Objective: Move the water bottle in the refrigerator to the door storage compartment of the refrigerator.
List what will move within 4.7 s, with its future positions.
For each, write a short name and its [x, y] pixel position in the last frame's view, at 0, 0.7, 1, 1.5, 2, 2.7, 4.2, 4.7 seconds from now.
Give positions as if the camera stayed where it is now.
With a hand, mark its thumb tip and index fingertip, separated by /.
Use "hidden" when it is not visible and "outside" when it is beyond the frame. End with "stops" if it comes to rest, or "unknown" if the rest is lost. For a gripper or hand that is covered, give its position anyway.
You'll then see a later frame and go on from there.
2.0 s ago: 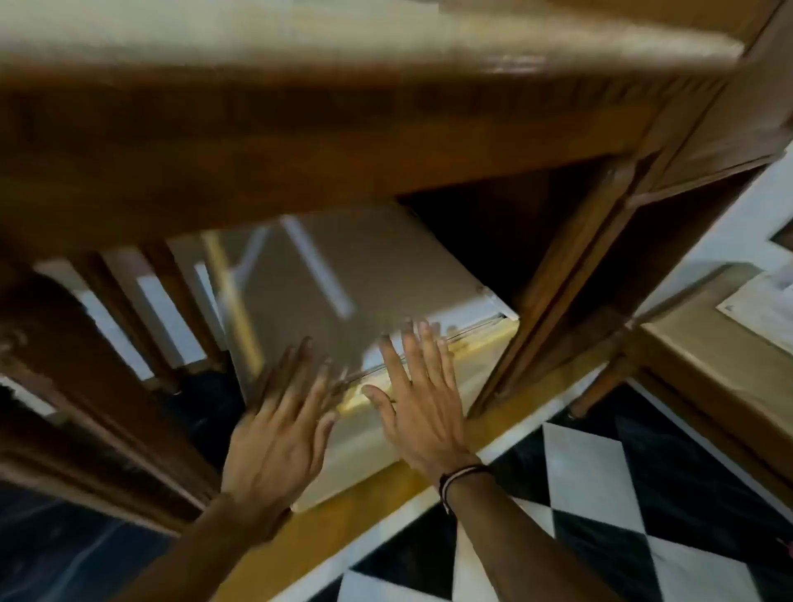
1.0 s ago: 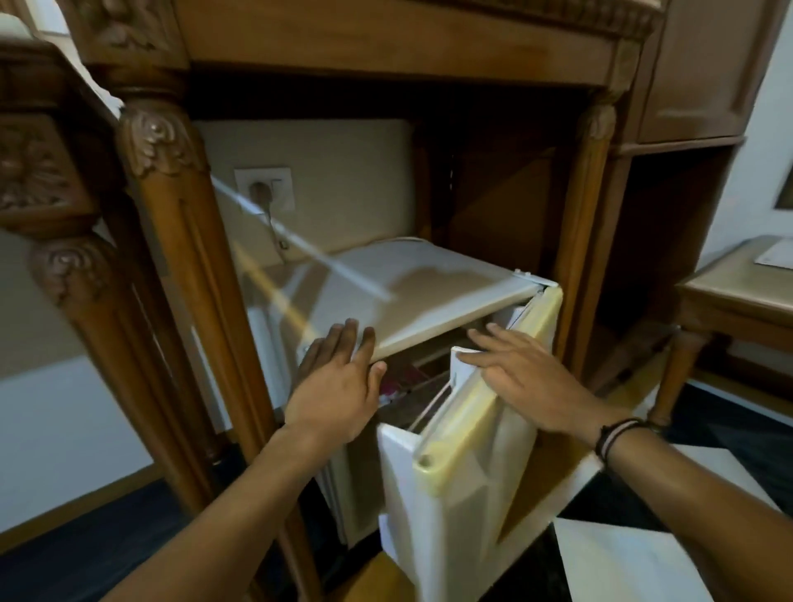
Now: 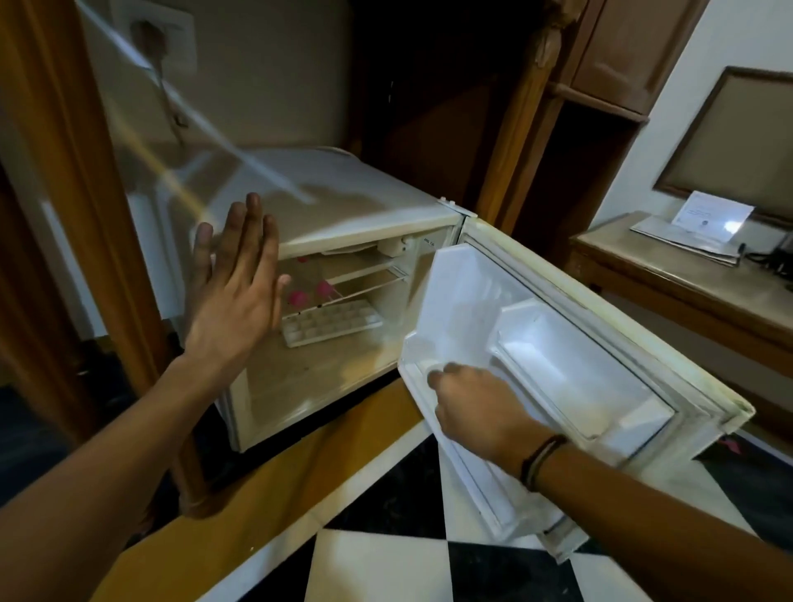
clear pink-capped water bottle: [430, 390] [457, 387] [431, 351] [437, 341] stops
clear pink-capped water bottle: [312, 277] [312, 277] [312, 277] [312, 277] [312, 277] [304, 278] [457, 358] [460, 362]
left hand: [280, 267]/[256, 206] [284, 280]/[261, 218] [284, 280]/[261, 219] [283, 276]/[252, 216] [281, 274]/[252, 216] [284, 280]/[259, 221] [265, 275]/[232, 217] [266, 277]/[230, 220]
right hand: [448, 399]/[437, 385] [489, 415]/[484, 380] [447, 333]/[443, 322] [455, 313]/[446, 301] [433, 305]/[432, 294] [318, 291]/[325, 294] [465, 311]/[462, 299] [466, 319]/[461, 304]

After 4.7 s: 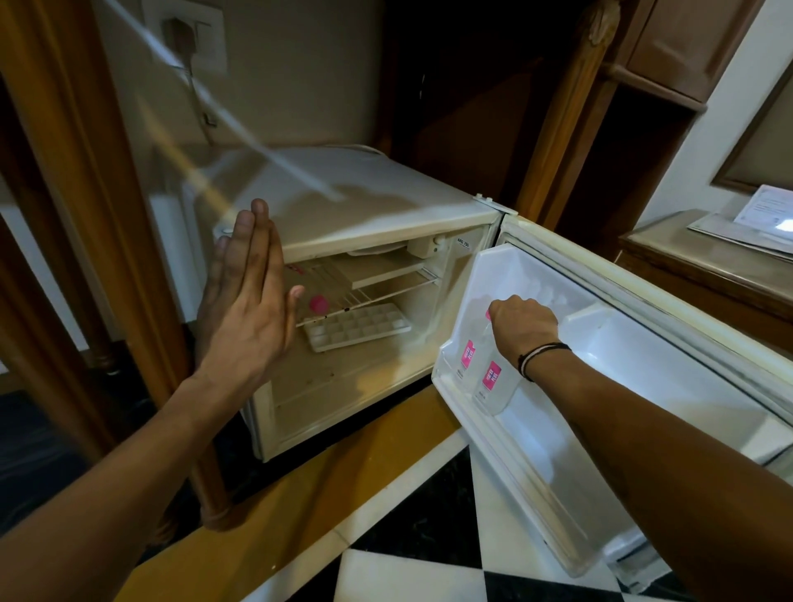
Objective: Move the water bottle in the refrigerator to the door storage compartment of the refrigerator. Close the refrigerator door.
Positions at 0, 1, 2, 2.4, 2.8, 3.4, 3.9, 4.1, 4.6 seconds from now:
white mini refrigerator door: [613, 397] [613, 397] [613, 397] [613, 397] [613, 397] [613, 397] [621, 396] [612, 399] [542, 407]
clear pink-capped water bottle: [499, 374] [483, 375] stops
clear pink-capped water bottle: [306, 288] [309, 287] [484, 387] [507, 392] [507, 409] [513, 409] [523, 409] stops
left hand: [291, 279]/[254, 216] [298, 279]/[259, 219] [300, 283]/[261, 223] [302, 284]/[265, 223] stops
right hand: [505, 326]/[500, 309] [313, 299]/[323, 306] [507, 338]/[489, 327] [497, 330]/[491, 323] [506, 359]/[500, 341] [508, 359]/[510, 345] [561, 326]/[584, 289] [545, 332]/[572, 288] [482, 340]/[501, 297]

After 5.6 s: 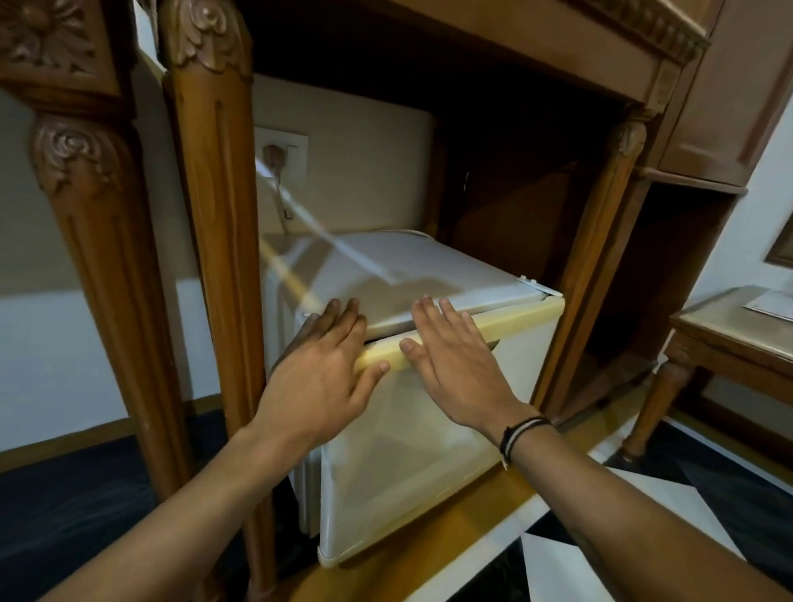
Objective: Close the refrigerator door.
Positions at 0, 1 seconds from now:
white mini refrigerator door: [440, 422] [504, 337]
left hand: [382, 351]/[359, 309] [386, 331]/[348, 303]

